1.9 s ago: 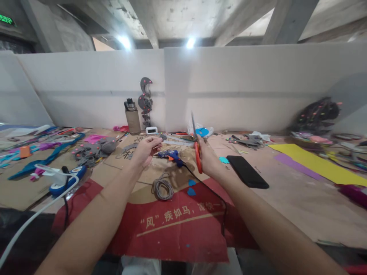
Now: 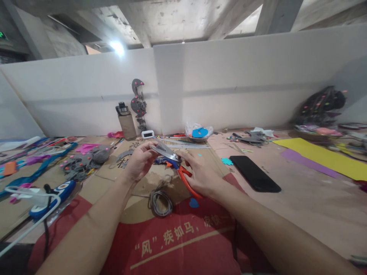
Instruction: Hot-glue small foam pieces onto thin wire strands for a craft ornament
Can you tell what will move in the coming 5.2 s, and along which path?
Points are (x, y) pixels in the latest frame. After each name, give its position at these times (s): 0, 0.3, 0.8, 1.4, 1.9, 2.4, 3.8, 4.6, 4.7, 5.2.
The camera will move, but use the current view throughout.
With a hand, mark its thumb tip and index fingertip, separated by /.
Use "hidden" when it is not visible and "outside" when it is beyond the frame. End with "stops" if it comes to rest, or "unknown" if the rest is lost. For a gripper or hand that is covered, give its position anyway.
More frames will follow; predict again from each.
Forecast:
right hand: (180, 169)/(174, 154) (179, 170)/(175, 155) (179, 170)/(176, 155) (179, 167)/(175, 156) (177, 172)/(174, 156) (178, 167)/(177, 157) (176, 167)/(174, 157) (173, 173)/(170, 162) (173, 173)/(170, 162) (173, 174)/(171, 166)

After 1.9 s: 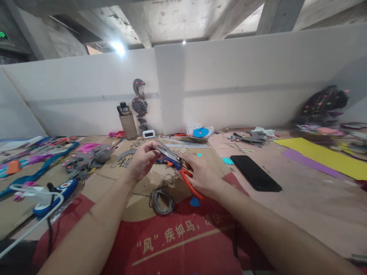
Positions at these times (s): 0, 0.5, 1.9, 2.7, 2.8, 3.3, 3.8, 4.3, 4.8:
scissors with red and yellow handles: (181, 163) (184, 160) (183, 160) (180, 164) (180, 164) (180, 165) (184, 158) (182, 158) (185, 156)
left hand: (160, 155)/(159, 150) (162, 151)/(158, 150) (162, 146)/(159, 149) (164, 148)/(162, 152) (165, 148)/(161, 152) (163, 148)/(160, 151) (162, 145)/(160, 145) (160, 144)/(158, 144) (158, 142)/(156, 144)
right hand: (178, 171)/(175, 156) (179, 166)/(178, 156) (177, 166)/(175, 156) (174, 172)/(171, 161) (174, 172)/(171, 161) (175, 173)/(172, 165) (178, 166)/(177, 156) (178, 168)/(178, 156) (193, 163)/(185, 152)

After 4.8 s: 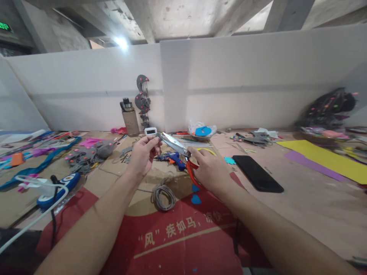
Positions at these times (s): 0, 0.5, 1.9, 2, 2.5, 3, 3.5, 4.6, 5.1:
scissors with red and yellow handles: (187, 154) (187, 155) (185, 159) (185, 159) (186, 160) (189, 158) (190, 158) (201, 145) (203, 149)
small gray foam piece on thin wire: (160, 141) (161, 142) (167, 143) (167, 143) (166, 144) (165, 145) (165, 145) (172, 145) (176, 152)
left hand: (161, 138)/(159, 140) (161, 139)/(160, 141) (167, 145)/(165, 146) (167, 145)/(165, 146) (166, 145)/(164, 146) (166, 148)/(162, 145) (167, 147)/(163, 145) (172, 146)/(171, 147) (179, 151)/(178, 153)
right hand: (195, 161)/(187, 149) (195, 160)/(187, 147) (178, 167)/(175, 159) (179, 167)/(176, 159) (181, 167)/(179, 159) (182, 165)/(180, 155) (183, 165)/(182, 156) (187, 154)/(189, 145) (190, 156)/(190, 145)

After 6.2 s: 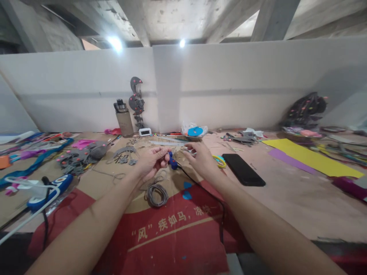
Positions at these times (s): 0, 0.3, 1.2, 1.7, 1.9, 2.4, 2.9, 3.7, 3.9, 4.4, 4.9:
small gray foam piece on thin wire: (168, 150) (175, 151) (177, 156) (174, 156) (175, 157) (176, 159) (170, 155) (177, 160) (175, 153) (176, 157) (168, 148)
left hand: (169, 148)/(171, 152) (174, 151)/(172, 156) (176, 157)/(175, 160) (175, 156)/(172, 160) (175, 158)/(172, 163) (177, 162)/(173, 166) (170, 154)/(170, 158) (176, 162)/(173, 165) (172, 153)/(172, 155) (178, 158)/(175, 159) (169, 148)/(169, 153)
right hand: (186, 152)/(186, 148) (178, 154)/(175, 151) (184, 149)/(183, 157) (177, 157)/(174, 157) (177, 158)/(174, 160) (180, 159)/(178, 160) (175, 163)/(171, 163) (180, 158)/(180, 160) (178, 152)/(179, 157) (176, 155)/(179, 157) (176, 166)/(173, 178)

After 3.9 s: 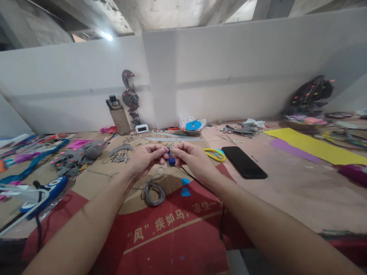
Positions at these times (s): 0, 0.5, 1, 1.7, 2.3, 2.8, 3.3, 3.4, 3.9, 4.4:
small gray foam piece on thin wire: (170, 150) (171, 154) (161, 145) (169, 151) (172, 152) stops
left hand: (167, 151)/(167, 152) (173, 155)/(170, 156) (162, 145)/(163, 150) (170, 151)/(169, 157) (172, 154)/(173, 152) (175, 157)/(170, 161) (171, 151)/(168, 156) (171, 152)/(168, 156) (172, 150)/(171, 157) (171, 151)/(169, 159)
right hand: (172, 149)/(174, 154) (170, 152)/(174, 154) (169, 164)/(167, 177) (171, 154)/(170, 152) (172, 150)/(173, 154) (171, 156)/(171, 158) (173, 149)/(173, 151) (172, 150)/(172, 152) (173, 152)/(173, 155) (173, 155)/(174, 158)

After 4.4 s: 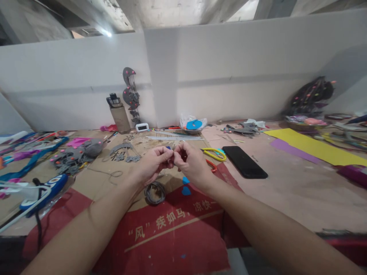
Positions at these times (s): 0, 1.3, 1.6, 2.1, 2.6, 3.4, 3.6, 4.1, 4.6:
small gray foam piece on thin wire: (173, 152) (173, 154) (174, 153) (172, 149) (172, 151) (159, 143) (163, 145) (172, 148) (173, 154)
left hand: (173, 150)/(170, 157) (176, 155)/(172, 157) (177, 154)/(172, 158) (172, 148)/(171, 149) (175, 153)/(172, 150) (160, 145)/(160, 142) (164, 143)/(165, 142) (170, 147)/(171, 152) (174, 155)/(174, 156)
right hand: (174, 154)/(176, 156) (175, 153)/(176, 152) (172, 152)/(175, 150) (172, 151)/(173, 151) (173, 153)/(176, 157) (154, 215)/(140, 228) (157, 189)/(150, 197) (174, 149)/(174, 147) (173, 153)/(172, 152)

